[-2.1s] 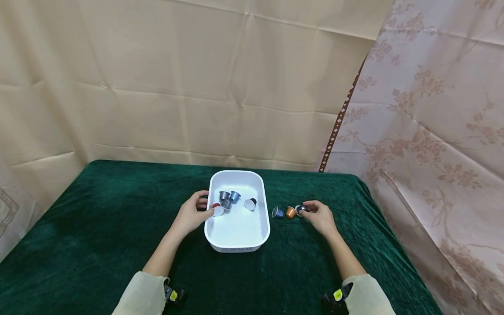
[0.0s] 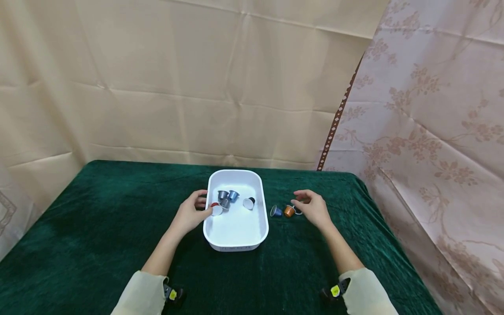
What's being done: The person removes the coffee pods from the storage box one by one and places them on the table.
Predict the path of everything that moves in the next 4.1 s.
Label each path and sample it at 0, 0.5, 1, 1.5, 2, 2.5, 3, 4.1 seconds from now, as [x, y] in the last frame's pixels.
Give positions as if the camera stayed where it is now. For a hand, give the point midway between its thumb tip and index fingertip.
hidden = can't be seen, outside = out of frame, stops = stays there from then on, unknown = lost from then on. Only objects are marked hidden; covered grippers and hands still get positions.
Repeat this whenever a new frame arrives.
right hand: [295, 197] [286, 194] [275, 190] [262, 190] [249, 192] [242, 195] [238, 196] [235, 201]

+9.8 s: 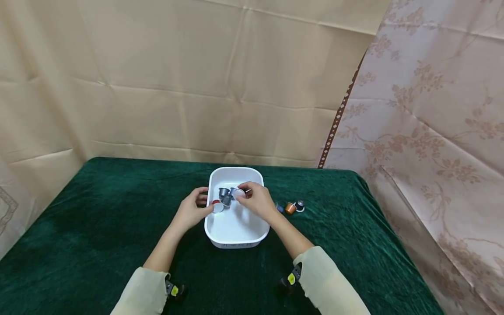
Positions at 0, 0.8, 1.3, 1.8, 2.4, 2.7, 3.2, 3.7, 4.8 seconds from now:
black coffee pod with silver lid: [240, 194] [248, 189] [252, 189] [255, 189] [259, 188] [262, 188] [264, 187] [266, 187] [271, 186]
right hand: [238, 193] [247, 187] [251, 187] [254, 186] [259, 186] [261, 186] [263, 185] [265, 184] [271, 183]

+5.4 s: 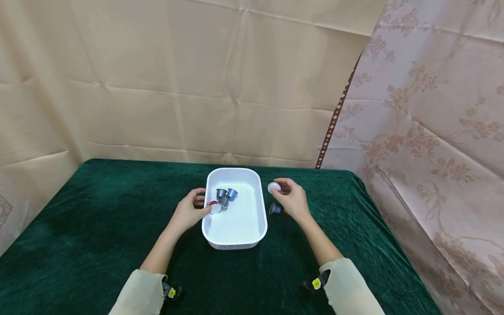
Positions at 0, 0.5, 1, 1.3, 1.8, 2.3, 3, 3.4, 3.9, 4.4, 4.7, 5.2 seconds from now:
black coffee pod with silver lid: [274, 187] [279, 188] [285, 190] [288, 192] [294, 193] [301, 196] [305, 198] [308, 199] [308, 201] stops
right hand: [273, 185] [279, 186] [285, 188] [288, 188] [294, 190] [301, 193] [306, 195] [308, 196] [310, 199] stops

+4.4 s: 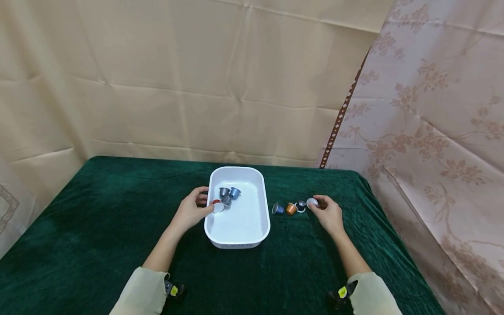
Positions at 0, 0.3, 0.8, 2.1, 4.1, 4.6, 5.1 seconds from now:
right hand: [313, 200] [313, 201] [312, 202] [313, 203] [307, 194] [299, 191] [290, 189]

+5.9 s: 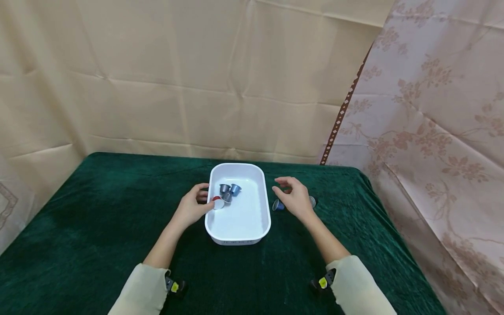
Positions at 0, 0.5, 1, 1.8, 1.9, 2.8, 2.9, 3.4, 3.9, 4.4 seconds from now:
right hand: [275, 184] [265, 184] [254, 186] [240, 191] [239, 191] [229, 194] [228, 194] [227, 196] stops

